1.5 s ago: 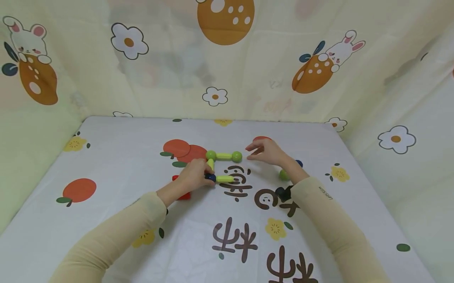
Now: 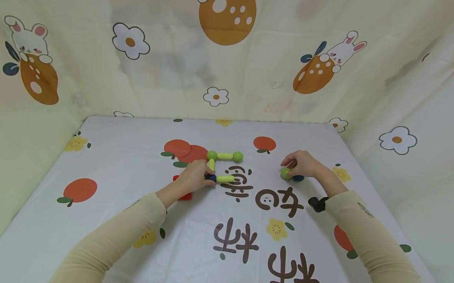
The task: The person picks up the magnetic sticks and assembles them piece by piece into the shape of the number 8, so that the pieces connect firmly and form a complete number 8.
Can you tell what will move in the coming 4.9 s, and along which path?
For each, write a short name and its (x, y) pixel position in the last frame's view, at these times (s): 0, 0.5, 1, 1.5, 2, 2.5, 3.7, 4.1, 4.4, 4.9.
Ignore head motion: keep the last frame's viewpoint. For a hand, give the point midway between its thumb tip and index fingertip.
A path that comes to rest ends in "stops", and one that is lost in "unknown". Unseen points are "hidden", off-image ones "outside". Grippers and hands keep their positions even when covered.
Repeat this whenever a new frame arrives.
green magnetic ball: (286, 174) (284, 173) (275, 173) (260, 177) (248, 179) (239, 181) stops
left hand: (224, 178) (224, 178) (224, 178) (223, 178) (224, 178) (224, 179) (215, 174) (193, 169) (190, 174) (193, 176)
right hand: (290, 170) (287, 170) (280, 169) (267, 174) (256, 176) (248, 178) stops

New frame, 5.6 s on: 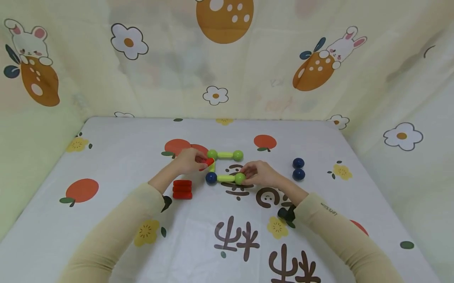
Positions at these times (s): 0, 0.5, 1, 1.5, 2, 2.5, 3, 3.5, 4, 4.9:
red magnetic stick: (207, 164) (224, 162) (234, 165) (239, 166) (239, 166) (238, 167) (239, 166) (239, 163) (238, 158) (238, 158)
left hand: (216, 162) (232, 160) (241, 165) (246, 168) (245, 167) (226, 168) (219, 177) (220, 173) (221, 167) (220, 167)

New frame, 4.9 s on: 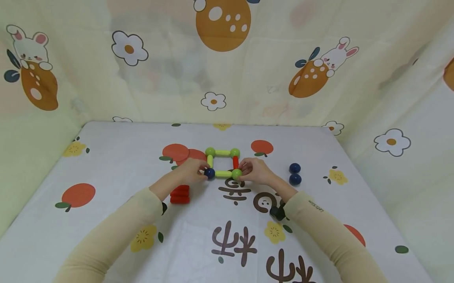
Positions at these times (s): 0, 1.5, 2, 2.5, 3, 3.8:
red magnetic stick: hidden (185, 181) (192, 181) (199, 184) (207, 187) (209, 187)
left hand: (217, 172) (196, 181) (201, 179) (210, 180) (216, 184) (217, 185)

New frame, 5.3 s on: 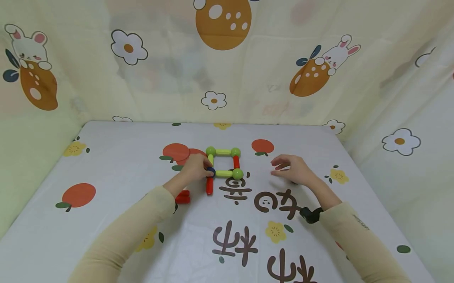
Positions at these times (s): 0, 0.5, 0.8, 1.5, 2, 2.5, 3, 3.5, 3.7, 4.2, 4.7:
dark blue magnetic ball: (296, 179) (296, 179) (295, 179) (292, 180) (277, 184) (255, 191) (228, 198) (209, 198) stops
right hand: (278, 168) (294, 169) (302, 174) (298, 178) (284, 181) (262, 187) (236, 195) (218, 195) stops

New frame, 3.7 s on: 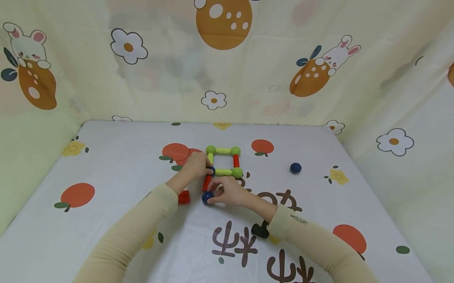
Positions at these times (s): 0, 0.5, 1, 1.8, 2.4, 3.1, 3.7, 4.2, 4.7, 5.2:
red magnetic stick: (184, 193) (184, 193) (184, 193) (184, 193) (184, 193) (184, 193) (184, 193) (180, 194) (182, 188) (195, 185)
left hand: (221, 169) (220, 170) (220, 170) (220, 168) (220, 169) (206, 169) (193, 185) (185, 192) (188, 187) (201, 184)
right hand: (217, 195) (214, 197) (216, 196) (221, 192) (241, 171) stops

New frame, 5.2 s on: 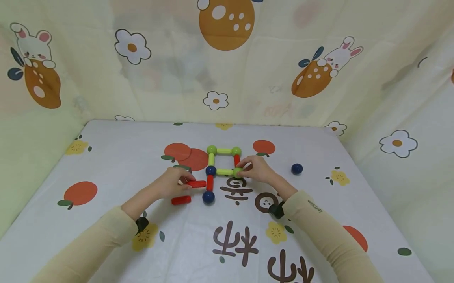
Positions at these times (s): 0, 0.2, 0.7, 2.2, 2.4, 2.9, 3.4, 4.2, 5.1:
red magnetic stick: (196, 184) (207, 185) (224, 191) (224, 196) stops
left hand: (203, 184) (212, 185) (228, 191) (225, 198) stops
right hand: (243, 170) (244, 170) (244, 170) (244, 170) (243, 170) (246, 168) (260, 163) (295, 158) (302, 165)

